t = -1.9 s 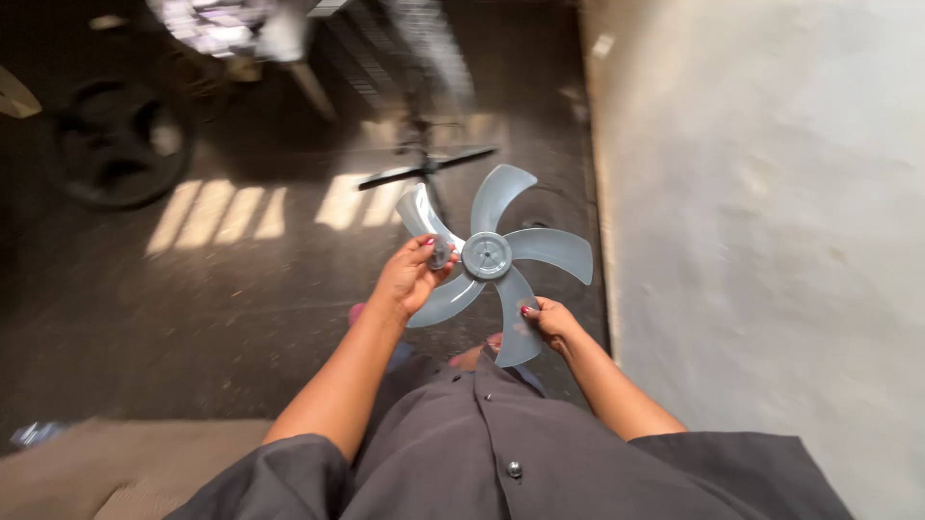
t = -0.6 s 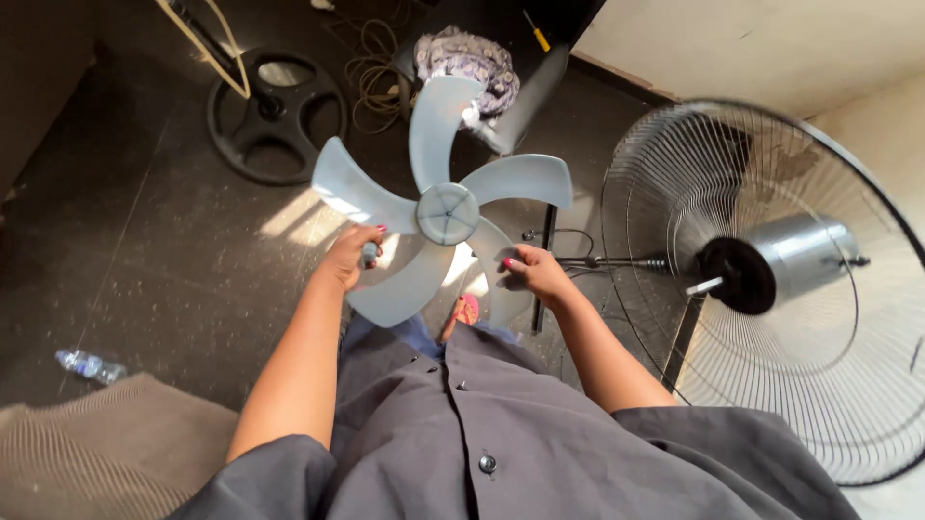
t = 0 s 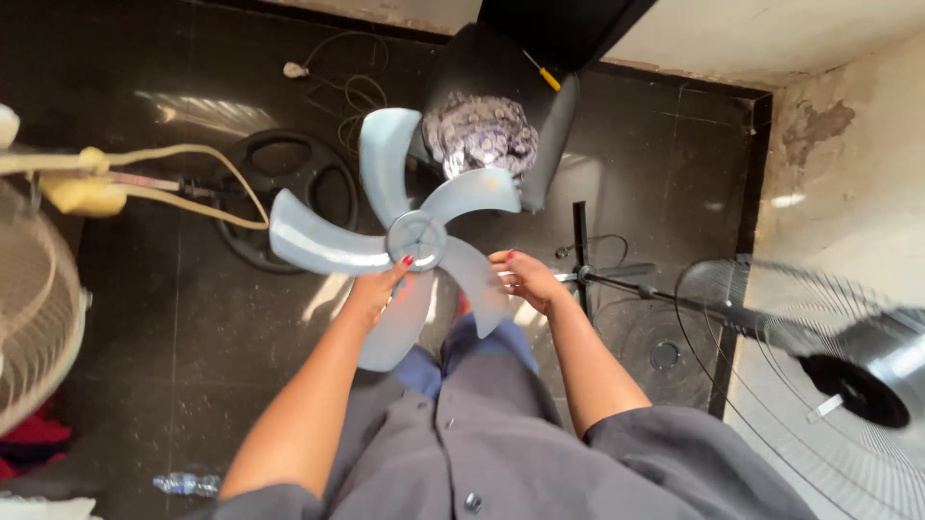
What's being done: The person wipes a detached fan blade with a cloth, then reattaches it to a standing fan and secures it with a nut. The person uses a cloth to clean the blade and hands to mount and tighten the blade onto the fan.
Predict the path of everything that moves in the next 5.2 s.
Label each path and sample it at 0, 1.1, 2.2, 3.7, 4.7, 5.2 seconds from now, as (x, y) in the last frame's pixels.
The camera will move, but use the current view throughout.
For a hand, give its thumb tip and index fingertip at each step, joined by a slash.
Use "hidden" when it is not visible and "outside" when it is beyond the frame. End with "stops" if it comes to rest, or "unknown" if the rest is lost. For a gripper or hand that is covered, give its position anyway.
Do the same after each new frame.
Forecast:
light blue five-wing fan blade: (415, 241) (409, 197) (485, 333) (434, 343) (417, 295) (441, 279)
purple patterned cloth: (480, 137) (535, 181) (535, 306) (486, 304) (506, 417) (423, 368)
left hand: (405, 260)/(406, 253) (404, 223)/(402, 218) (470, 356)/(471, 346) (423, 367)/(430, 355) (403, 326)/(410, 298) (435, 308)/(438, 285)
right hand: (508, 260)/(496, 261) (567, 184)/(551, 168) (530, 343)/(529, 321) (455, 353)/(464, 345) (533, 463)/(530, 442) (433, 431)/(438, 413)

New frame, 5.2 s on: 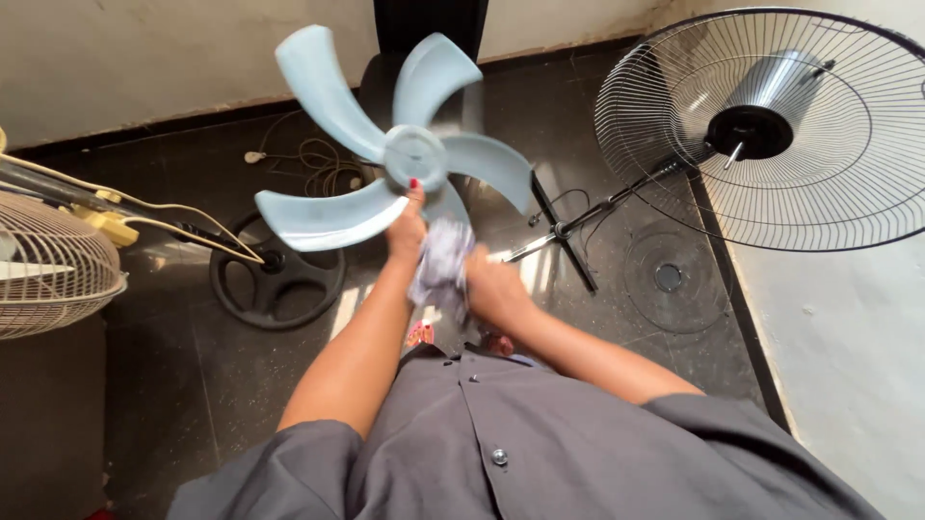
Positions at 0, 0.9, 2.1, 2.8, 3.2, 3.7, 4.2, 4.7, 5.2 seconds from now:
light blue five-wing fan blade: (415, 157) (443, 182) (434, 181) (438, 192) (419, 206) (460, 218) (433, 225) (476, 236) (460, 233)
purple patterned cloth: (442, 269) (506, 244) (538, 229) (557, 239) (604, 237) (527, 202) (597, 151) (568, 171) (521, 224)
left hand: (420, 181)/(417, 171) (442, 202)/(433, 187) (427, 211)/(444, 170) (410, 195)/(425, 205) (404, 214)/(409, 215) (446, 232)/(457, 190) (411, 238)/(428, 195) (450, 247)/(473, 205) (460, 246)/(477, 204)
right hand: (462, 281)/(461, 267) (543, 229)/(519, 219) (530, 226)/(530, 210) (549, 247)/(552, 227) (618, 209)/(609, 215) (504, 198)/(515, 179) (634, 106)/(617, 114) (559, 173)/(543, 181) (495, 236)/(501, 215)

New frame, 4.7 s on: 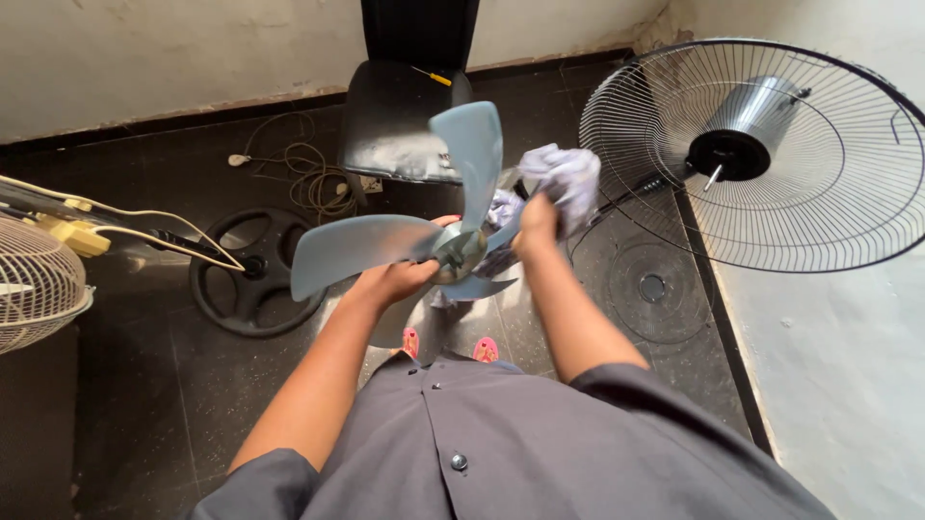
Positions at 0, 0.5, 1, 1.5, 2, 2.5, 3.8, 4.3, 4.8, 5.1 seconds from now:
light blue five-wing fan blade: (457, 251) (441, 248) (459, 217) (452, 193) (441, 214) (435, 215) (410, 220) (416, 210) (439, 193) (437, 218)
purple patterned cloth: (549, 188) (503, 240) (550, 166) (546, 199) (551, 191) (557, 210) (532, 251) (492, 260) (538, 326) (536, 328)
small blue-grey blade nut: hidden hidden hidden hidden (396, 267) hidden hidden (458, 301) hidden hidden
left hand: (430, 262)/(455, 221) (441, 261)/(459, 219) (438, 239)/(453, 208) (434, 257)/(422, 208) (408, 234)/(417, 252) (423, 239)/(413, 225) (391, 238)/(388, 240) (398, 223)/(394, 223) (424, 214)/(416, 206) (429, 235)/(420, 234)
right hand: (540, 189)/(525, 196) (477, 250)/(483, 229) (530, 159)/(540, 140) (578, 179)/(577, 172) (585, 170)/(570, 164) (558, 212)/(555, 198) (542, 244)/(540, 238) (497, 275)/(499, 247) (588, 313)/(596, 300) (590, 301)/(582, 299)

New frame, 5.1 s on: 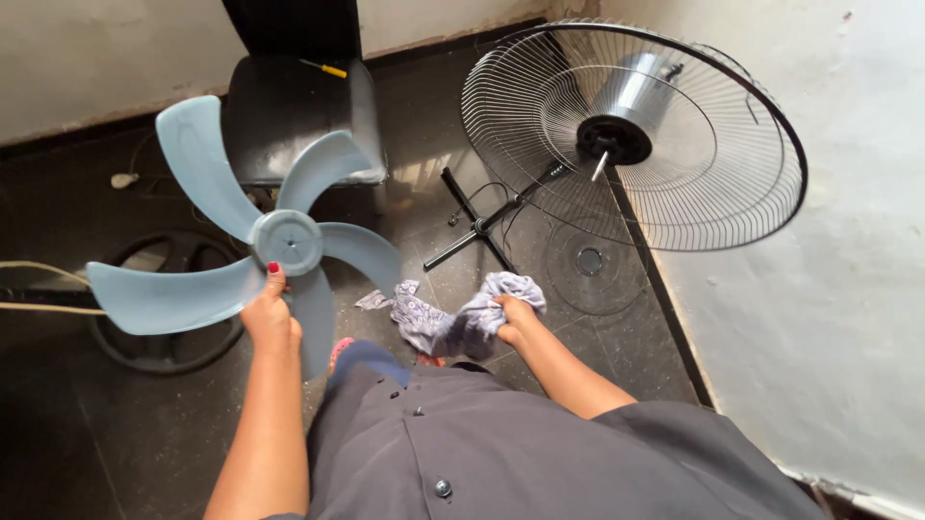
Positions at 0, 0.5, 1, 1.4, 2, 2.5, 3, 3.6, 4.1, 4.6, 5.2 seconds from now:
light blue five-wing fan blade: (286, 243) (224, 254) (142, 228) (153, 196) (274, 196) (428, 278) (543, 336) (531, 322) (411, 244) (278, 196) (231, 194)
purple patterned cloth: (465, 318) (448, 258) (302, 64) (318, 121) (318, 121) (318, 121) (318, 121) (318, 121) (318, 121) (318, 121) (331, 129)
left hand: (277, 264)/(270, 263) (218, 273)/(211, 275) (135, 247)/(130, 249) (139, 216)/(137, 215) (237, 206)/(245, 185) (399, 290)/(413, 270) (511, 354)/(542, 353) (489, 327)/(524, 307) (319, 274)/(368, 263) (200, 198)/(258, 192) (177, 203)/(206, 196)
right hand: (491, 296)/(485, 294) (455, 229)/(441, 225) outside (324, 121)/(329, 126) (404, 223)/(404, 217) (459, 312)/(464, 288) (534, 364)/(549, 338) (527, 328)/(511, 315) (414, 278)/(395, 273) (338, 239)/(350, 233) (351, 159)/(370, 134)

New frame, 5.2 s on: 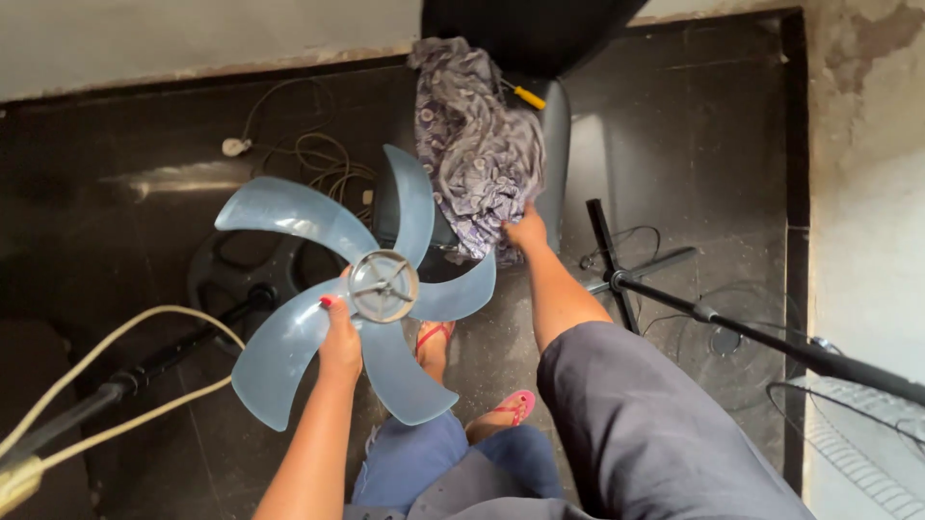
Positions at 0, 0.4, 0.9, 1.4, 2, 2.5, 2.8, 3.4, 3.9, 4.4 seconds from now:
light blue five-wing fan blade: (383, 286) (418, 279) (473, 358) (487, 396) (496, 407) (493, 418) (484, 404) (493, 416) (493, 414) (484, 398)
purple patterned cloth: (474, 149) (528, 166) (496, 299) (540, 339) (525, 322) (515, 311) (526, 341) (505, 333) (508, 321) (504, 299)
left hand: (328, 299)/(351, 272) (389, 283)/(393, 246) (447, 344)/(460, 312) (461, 383)/(475, 351) (459, 385)/(484, 362) (468, 406)/(481, 366) (453, 401)/(469, 355) (463, 429)/(475, 371) (456, 427)/(469, 364) (470, 406)/(481, 350)
right hand: (500, 221)/(529, 195) (627, 260)/(623, 211) (500, 413)/(494, 385) (572, 444)/(557, 416) (540, 447)/(530, 450) (535, 430)/(526, 412) (546, 442)/(531, 423) (496, 467)/(477, 442) (504, 472)/(492, 450) (492, 462)/(488, 423)

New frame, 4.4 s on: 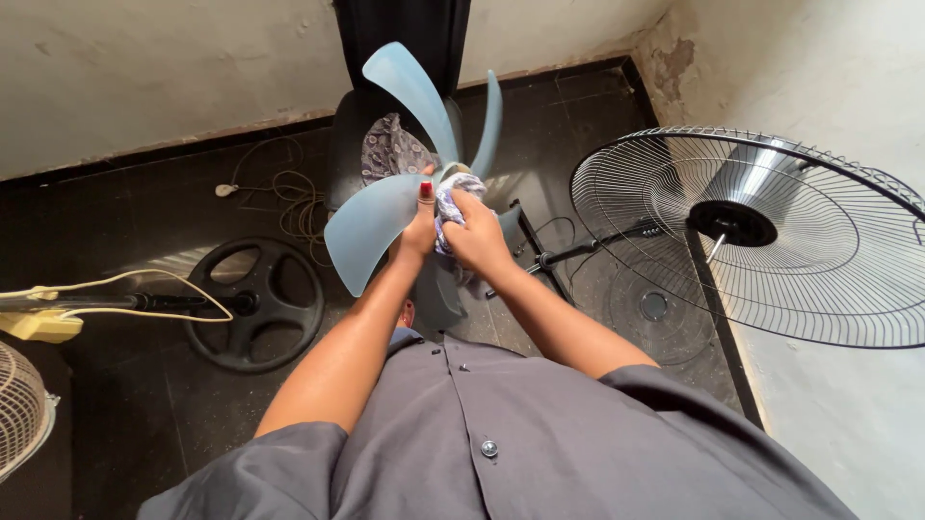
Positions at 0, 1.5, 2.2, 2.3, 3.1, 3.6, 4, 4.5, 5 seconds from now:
light blue five-wing fan blade: (441, 192) (454, 195) (448, 203) (431, 196) (456, 213) (445, 212) (440, 207) (451, 205) (448, 195)
purple patterned cloth: (455, 199) (469, 211) (461, 233) (471, 234) (476, 197) (464, 200) (467, 220) (476, 201) (468, 195)
left hand: (430, 181)/(434, 166) (455, 214)/(451, 181) (440, 198)/(442, 179) (418, 181)/(423, 169) (444, 197)/(450, 187) (435, 193)/(438, 187) (428, 194)/(427, 181) (437, 193)/(442, 184) (438, 194)/(439, 179)
right hand: (454, 226)/(447, 203) (484, 206)/(468, 191) (471, 235)/(457, 223) (492, 235)/(478, 222) (471, 201)/(487, 182) (461, 197)/(472, 190) (464, 205)/(456, 210) (462, 207)/(480, 195) (453, 202)/(471, 189)

